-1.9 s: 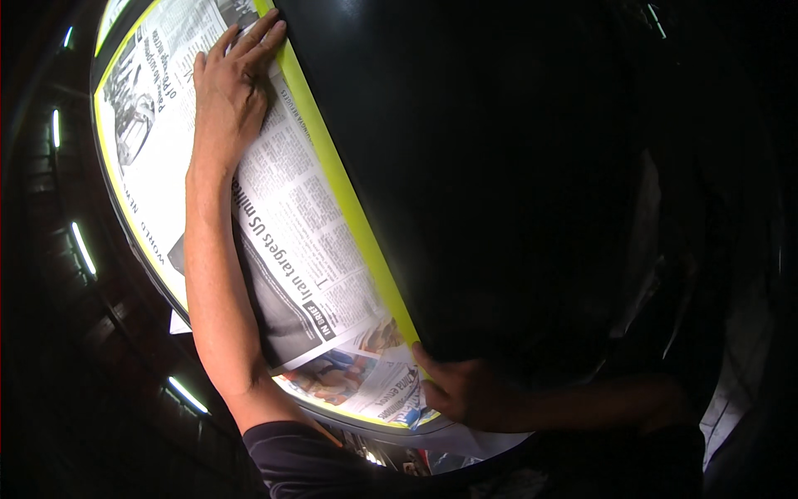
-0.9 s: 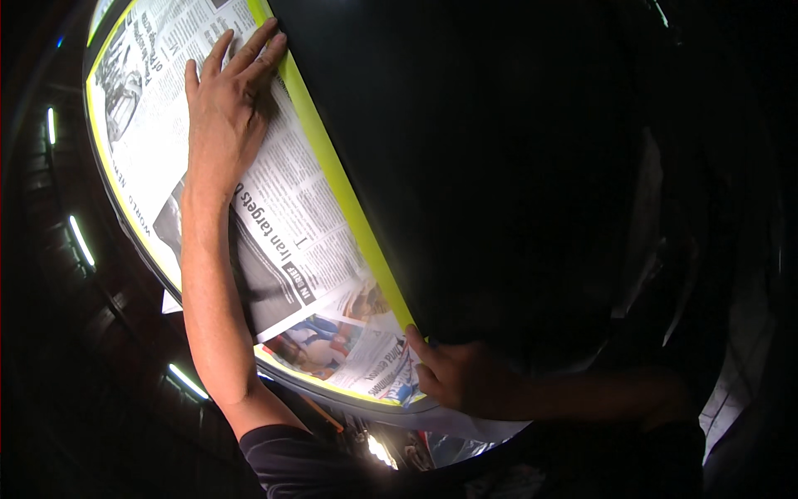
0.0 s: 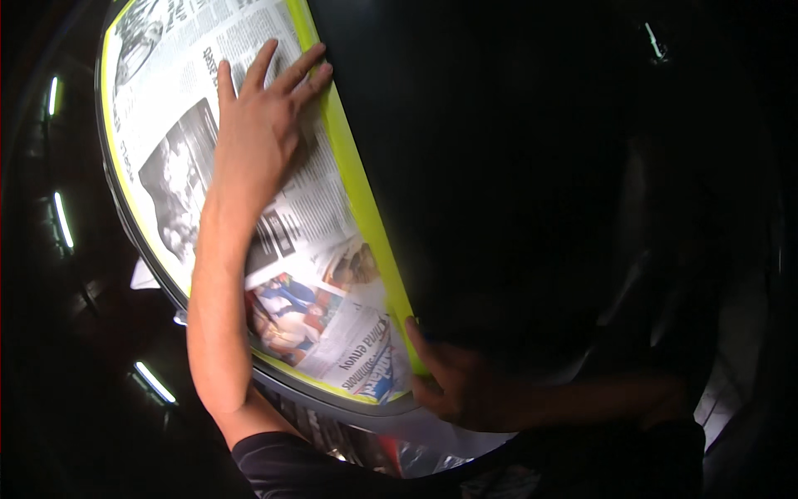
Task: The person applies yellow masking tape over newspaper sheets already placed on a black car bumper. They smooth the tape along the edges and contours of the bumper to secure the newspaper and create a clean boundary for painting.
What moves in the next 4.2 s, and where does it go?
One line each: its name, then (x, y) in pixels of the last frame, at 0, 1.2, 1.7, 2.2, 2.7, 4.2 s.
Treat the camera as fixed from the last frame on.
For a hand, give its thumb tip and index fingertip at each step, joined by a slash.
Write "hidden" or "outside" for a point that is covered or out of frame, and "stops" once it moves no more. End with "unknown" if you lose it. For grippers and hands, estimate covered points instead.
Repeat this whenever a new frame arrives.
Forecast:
left hand: (270, 106)/(328, 59) (267, 100)/(321, 55) (277, 122)/(328, 77) (283, 152)/(343, 108) (305, 194)/(356, 148) (359, 170)/(338, 135)
right hand: (416, 379)/(412, 326) (415, 398)/(411, 363) (419, 393)/(416, 355) (426, 402)/(424, 370) (426, 394)/(420, 357) (430, 414)/(430, 391)

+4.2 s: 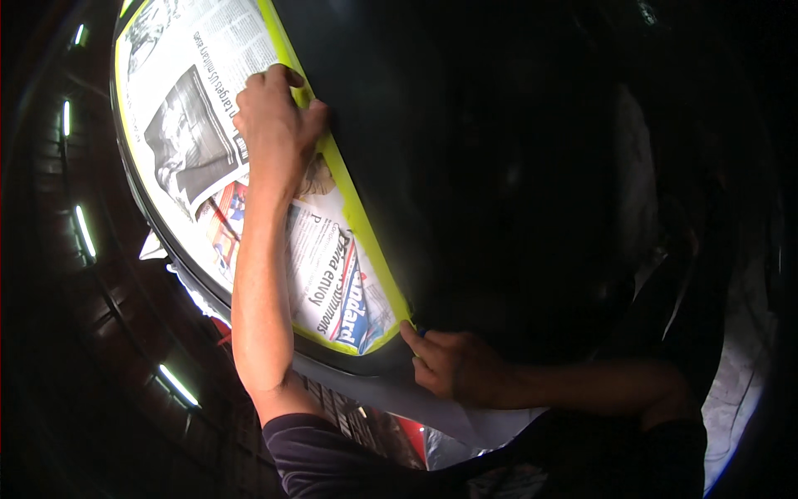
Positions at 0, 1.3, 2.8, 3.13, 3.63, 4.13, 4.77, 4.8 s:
roll of yellow masking tape: (421, 334) (420, 356) (430, 348) (429, 346) (430, 357) (440, 347) (444, 357) (445, 358)
left hand: (315, 103)/(294, 78) (305, 69)/(260, 32) (265, 123)/(310, 90) (267, 133)/(310, 98) (305, 164)/(330, 134) (303, 184)/(341, 150) (310, 196)/(345, 162) (310, 195)/(345, 162)
right hand: (419, 371)/(418, 342) (426, 383)/(407, 341) (415, 378)/(411, 342) (417, 376)/(411, 339) (414, 390)/(409, 348) (421, 378)/(419, 341) (460, 401)/(452, 373) (456, 402)/(448, 374)

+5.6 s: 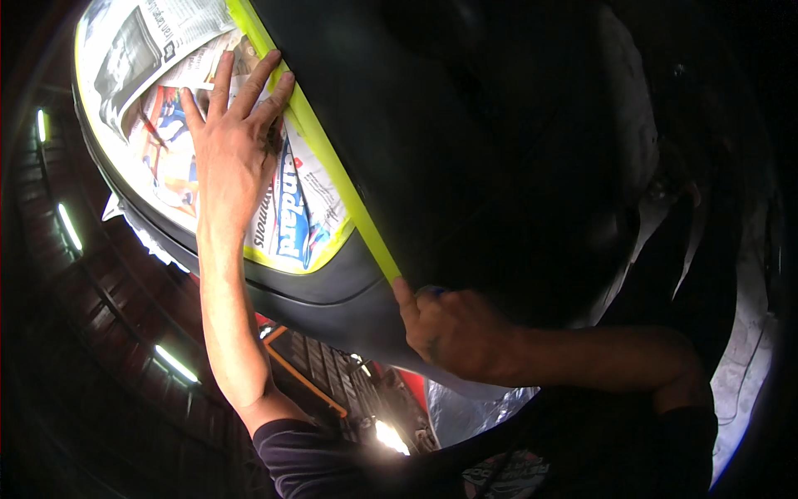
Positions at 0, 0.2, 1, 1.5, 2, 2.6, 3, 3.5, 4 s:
left hand: (263, 124)/(295, 75) (263, 121)/(294, 78) (274, 155)/(313, 106) (270, 171)/(321, 125) (293, 191)/(330, 146) (311, 203)/(340, 167) (318, 208)/(344, 175) (309, 225)/(350, 186) (318, 227)/(355, 196)
right hand: (422, 320)/(402, 280) (416, 331)/(394, 288) (418, 325)/(401, 277) (413, 330)/(398, 280) (413, 327)/(402, 278) (414, 337)/(399, 285) (427, 325)/(411, 272) (419, 321)/(406, 271) (426, 332)/(409, 272)

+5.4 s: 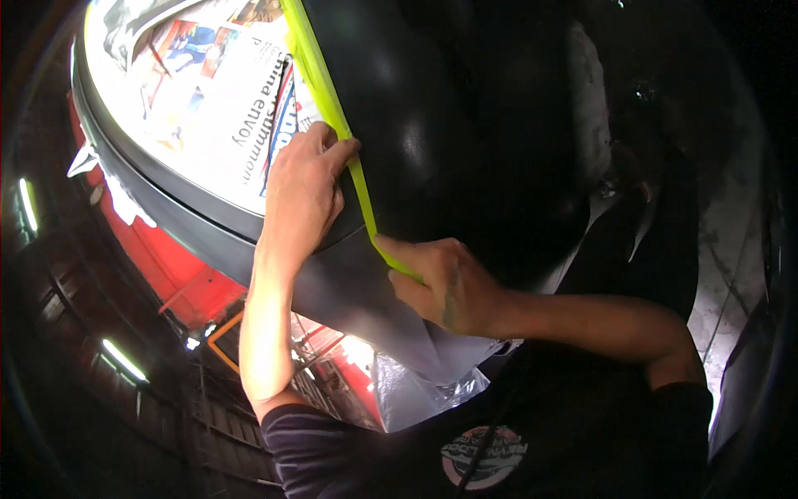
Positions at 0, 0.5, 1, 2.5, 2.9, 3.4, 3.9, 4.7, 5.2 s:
roll of yellow masking tape: (404, 268) (425, 271) (400, 265) (393, 297) (390, 291) (367, 304) (343, 317) (332, 321) (325, 321)
left hand: (328, 166)/(348, 144) (411, 284)/(387, 260) (444, 270)/(415, 255) (454, 267)/(423, 292) (347, 68)/(355, 120) (317, 83)/(351, 119) (331, 77)/(351, 120) (351, 80)/(357, 134) (362, 75)/(358, 123)
right hand: (400, 277)/(384, 237) (407, 265)/(397, 234) (399, 276)/(367, 249) (388, 310)/(409, 309) (381, 318)/(402, 308) (362, 311)/(384, 310) (346, 307)/(367, 308) (331, 303)/(349, 305) (324, 312)/(341, 315)

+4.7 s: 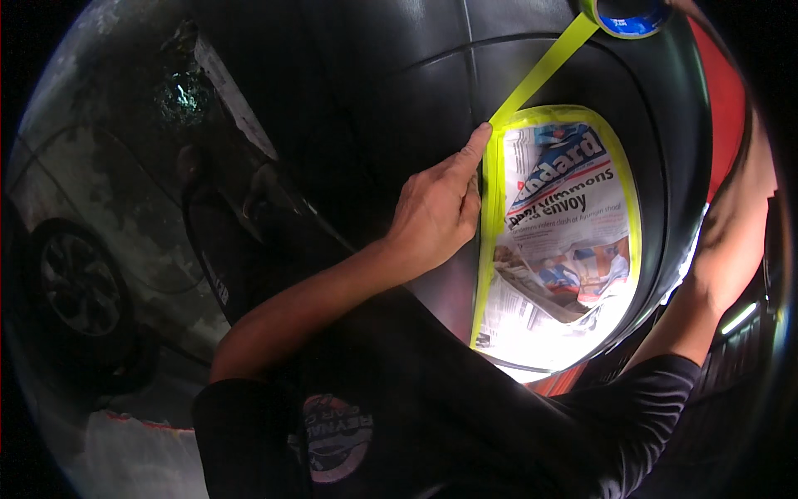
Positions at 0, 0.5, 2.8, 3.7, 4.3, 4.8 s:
roll of yellow masking tape: (627, 12) (638, 23) (644, 10) (682, 76) (686, 121) (684, 128)
left hand: (466, 185)/(479, 127) (456, 185)/(474, 136) (479, 201)/(474, 132) (467, 185)/(481, 126) (464, 172)/(476, 122) (462, 167)/(479, 120)
right hand: (606, 52)/outside (630, 47)/outside outside (664, 37)/(656, 3) (677, 87)/(676, 58) (689, 119)/(687, 90)

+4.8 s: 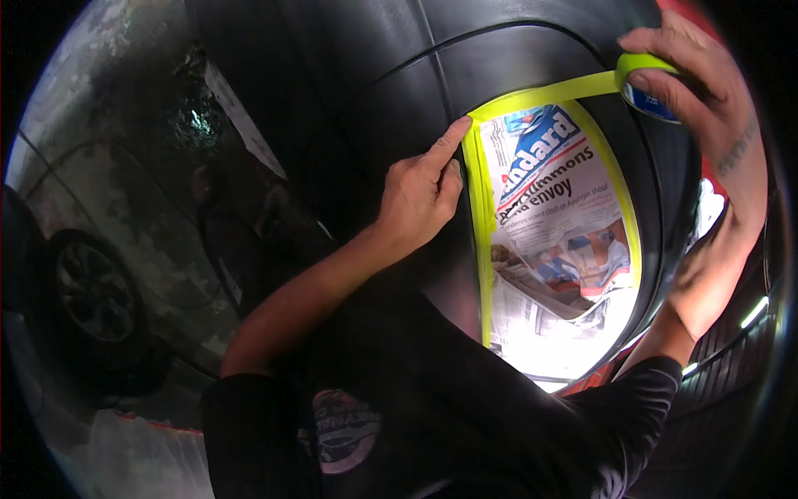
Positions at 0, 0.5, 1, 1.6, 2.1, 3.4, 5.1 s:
roll of yellow masking tape: (651, 87) (674, 284) (415, 270) (421, 296) (385, 306) (354, 360) (375, 367)
left hand: (448, 167)/(460, 120) (445, 174)/(452, 121) (456, 119)/(433, 118) (427, 204)/(459, 190) (457, 160)/(460, 162) (479, 298)/(481, 300) (446, 309)/(472, 314)
right hand: (654, 77)/(645, 48) (670, 286)/(679, 275) (409, 256)/(438, 194) (420, 285)/(472, 251) (395, 296)/(392, 280) (365, 358)/(364, 349) (382, 370)/(380, 358)

